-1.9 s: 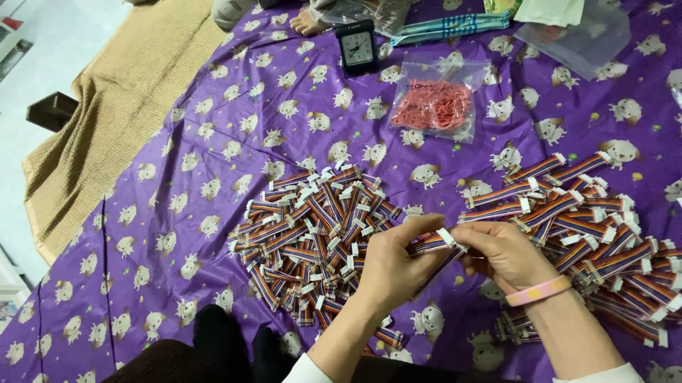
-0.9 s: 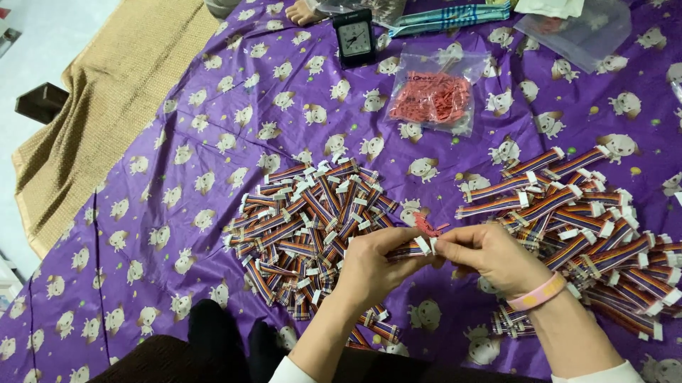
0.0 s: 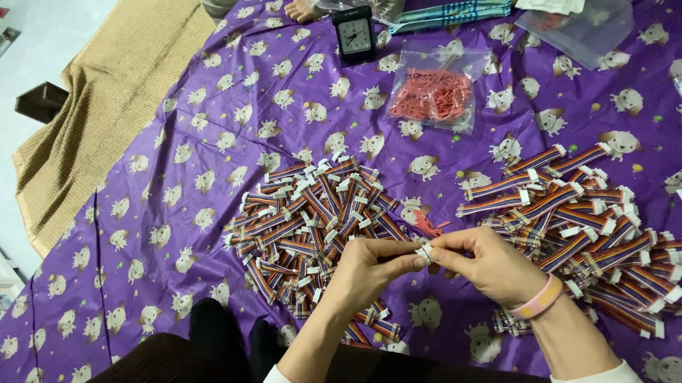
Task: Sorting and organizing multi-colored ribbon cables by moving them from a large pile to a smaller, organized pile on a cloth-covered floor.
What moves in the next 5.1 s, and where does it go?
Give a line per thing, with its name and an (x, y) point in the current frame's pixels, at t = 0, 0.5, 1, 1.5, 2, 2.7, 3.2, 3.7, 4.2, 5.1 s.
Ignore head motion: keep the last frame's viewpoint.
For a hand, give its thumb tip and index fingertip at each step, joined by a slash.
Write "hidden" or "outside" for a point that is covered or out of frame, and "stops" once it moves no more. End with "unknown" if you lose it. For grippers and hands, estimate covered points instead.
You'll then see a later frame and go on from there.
striped ribbon cable with white connector: hidden hidden (328, 221) (344, 212) (456, 254) (436, 248) (427, 268) (417, 264) (411, 264) (442, 244)
striped ribbon cable with white connector: hidden hidden hidden hidden (454, 212) (431, 231) (425, 262) (409, 261) (401, 259) (436, 246)
left hand: (423, 264)/(424, 249) (427, 250)/(422, 235) (351, 223)/(339, 219) (357, 219)/(360, 216) (446, 218)/(443, 214) (447, 245)/(447, 233) (424, 273)/(430, 243) (417, 271)/(422, 240) (429, 275)/(422, 241) (400, 238)/(399, 232)
right hand: (432, 259)/(418, 260) (465, 237)/(452, 239) unknown

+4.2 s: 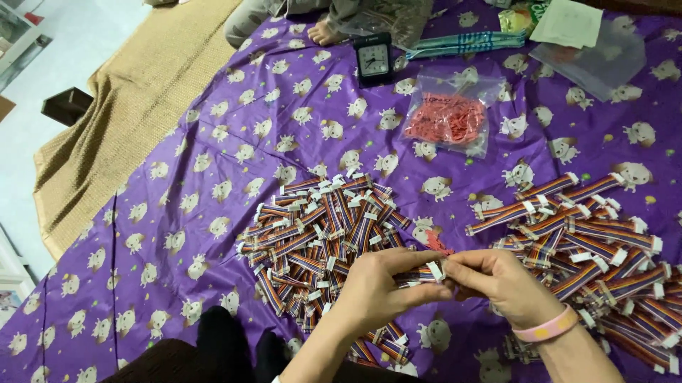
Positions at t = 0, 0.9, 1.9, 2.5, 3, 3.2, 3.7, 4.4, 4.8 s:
striped ribbon cable with white connector: (424, 281) (455, 262) hidden hidden hidden hidden hidden hidden hidden
striped ribbon cable with white connector: (413, 276) (449, 265) hidden hidden hidden hidden hidden hidden hidden
striped ribbon cable with white connector: hidden hidden (341, 223) (457, 280) (455, 282) (456, 277) (445, 274) (449, 272) (436, 265)
striped ribbon cable with white connector: hidden hidden hidden (442, 219) (448, 223) (447, 222) (437, 222) (440, 248) (428, 257)
left hand: (443, 294)/(436, 259) (414, 254)/(412, 248) (360, 223)/(352, 219) (445, 228)/(443, 221) (441, 218)/(435, 218) (435, 221)/(429, 220) (453, 242)/(446, 239) (451, 260)/(455, 239) (448, 274)/(444, 247)
right hand: (449, 270)/(438, 279) (523, 243)/(512, 245) (550, 214)/(544, 212) (483, 271)/(473, 270) (479, 262)/(470, 265) (476, 260)/(465, 259) (465, 247)/(461, 245) (468, 247)/(459, 246) (467, 259)/(454, 244)

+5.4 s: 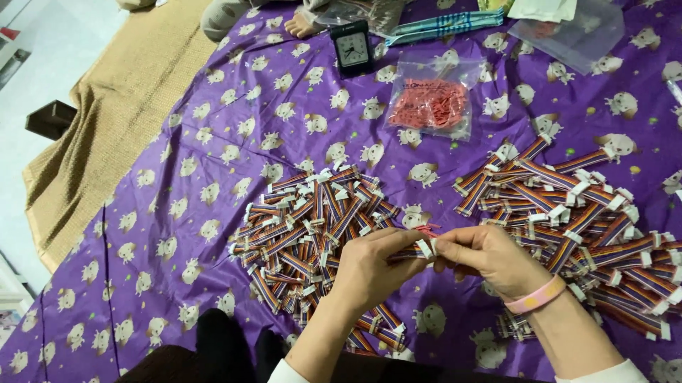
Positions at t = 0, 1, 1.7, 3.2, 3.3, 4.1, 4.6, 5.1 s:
striped ribbon cable with white connector: (418, 254) (418, 256) (471, 215) hidden hidden hidden hidden hidden
striped ribbon cable with white connector: (406, 251) (403, 258) (477, 215) hidden hidden hidden hidden hidden
striped ribbon cable with white connector: hidden hidden (362, 222) (457, 250) (451, 252) (435, 255) (417, 259) (416, 267)
striped ribbon cable with white connector: hidden hidden hidden (415, 198) (415, 198) (409, 243) (403, 255) (408, 262)
left hand: (421, 262)/(422, 234) (425, 269)/(420, 262) (372, 228)/(359, 219) (425, 206)/(419, 196) (431, 208)/(427, 202) (429, 261)/(424, 235) (419, 268)/(424, 241) (417, 272)/(425, 239)
right hand: (440, 249)/(430, 254) (431, 262)/(422, 269) (538, 203)/(533, 210) (467, 233)/(456, 232) (461, 230)/(450, 232) (450, 253)/(440, 231) (437, 253)/(433, 261) (437, 256)/(428, 263)

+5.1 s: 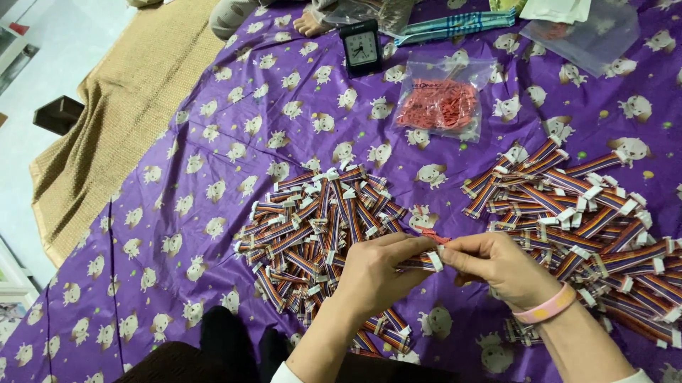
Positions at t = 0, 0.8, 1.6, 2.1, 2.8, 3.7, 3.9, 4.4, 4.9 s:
striped ribbon cable with white connector: hidden hidden (419, 192) (427, 199) hidden (397, 245) (389, 240) (404, 259) (405, 255)
striped ribbon cable with white connector: hidden hidden hidden hidden hidden (423, 264) (412, 271) (411, 281) (416, 281)
left hand: (425, 273)/(434, 240) (439, 264)/(438, 253) (416, 207)/(403, 205) (420, 212)/(408, 201) (360, 220)/(347, 225) (407, 254)/(415, 243) (415, 250)/(417, 228) (405, 263)/(418, 238) (425, 265)/(424, 241)
right hand: (444, 257)/(435, 263) (446, 264)/(432, 260) (624, 193)/(650, 177) (591, 194)/(603, 177) (508, 212)/(507, 203) (449, 242)/(436, 227) (440, 250)/(430, 246) (442, 240)/(430, 257) (441, 253)/(431, 256)

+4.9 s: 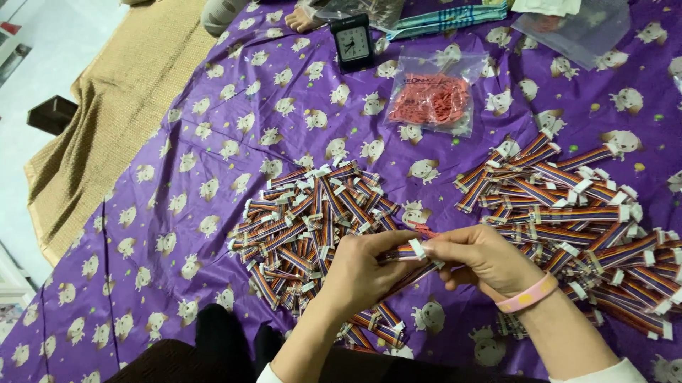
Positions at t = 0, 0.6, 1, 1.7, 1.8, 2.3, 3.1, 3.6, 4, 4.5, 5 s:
striped ribbon cable with white connector: (399, 252) (410, 266) (401, 261) (391, 263) (389, 261) (393, 262) hidden hidden hidden hidden hidden
striped ribbon cable with white connector: (410, 278) (415, 271) (410, 265) (409, 257) (409, 255) (408, 263) hidden hidden hidden hidden hidden
striped ribbon cable with white connector: hidden hidden hidden hidden hidden hidden (391, 253) (405, 251) (435, 273) (443, 274) (431, 256)
striped ribbon cable with white connector: hidden hidden hidden hidden hidden hidden hidden hidden (417, 214) (446, 216) (422, 226)
left hand: (418, 262)/(416, 238) (403, 273)/(414, 243) (403, 268)/(407, 244) (412, 281)/(405, 245) (407, 272)/(404, 248) (409, 269)/(409, 259) (394, 250)/(400, 239) (405, 254)/(405, 249) (408, 222)/(405, 215) (429, 214)/(438, 208) (429, 237)/(435, 216)
right hand: (435, 249)/(425, 253) (438, 254)/(429, 249) (427, 255)/(419, 264) (426, 256)/(415, 260) (427, 257)/(415, 261) (421, 264)/(406, 263) (536, 197)/(539, 190) (439, 268)/(429, 265) (456, 264)/(449, 263) (460, 249)/(455, 251) (452, 232)/(444, 240)

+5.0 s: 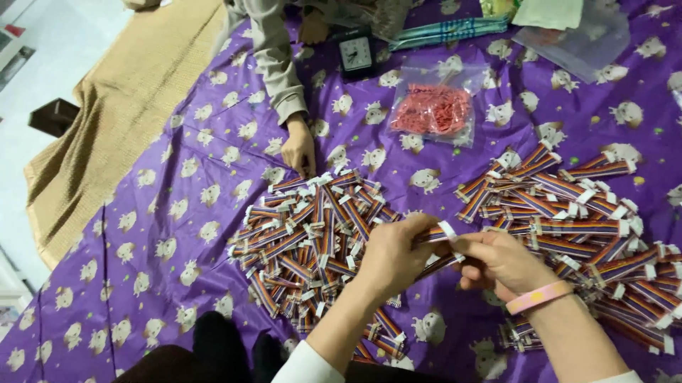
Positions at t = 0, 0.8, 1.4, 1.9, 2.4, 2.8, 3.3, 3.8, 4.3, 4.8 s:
striped ribbon cable with white connector: (437, 265) (431, 264) (428, 272) (421, 268) (421, 271) (420, 276) (606, 213) (511, 183) (497, 210) (428, 286)
striped ribbon cable with white connector: (429, 235) (409, 256) (418, 268) (406, 264) (403, 272) (402, 274) (502, 212) (609, 145) stops
striped ribbon cable with white connector: hidden hidden hidden hidden hidden hidden (398, 272) (453, 232) (417, 214) (432, 257)
left hand: (436, 246)/(442, 226) (419, 269)/(424, 244) (415, 276)/(424, 246) (425, 272)/(428, 246) (422, 280)/(424, 263) (424, 284)/(423, 272) (405, 276)/(398, 273) (452, 240)/(455, 239) (421, 223)/(421, 225) (434, 263)/(445, 244)
right hand: (458, 242)/(450, 249) (460, 255)/(445, 249) (450, 262)/(439, 269) (433, 263)/(426, 273) (432, 275)/(419, 277) (432, 279)/(421, 283) (628, 198)/(630, 195) (526, 210)/(514, 214) (522, 217)/(516, 195) (452, 240)/(445, 254)

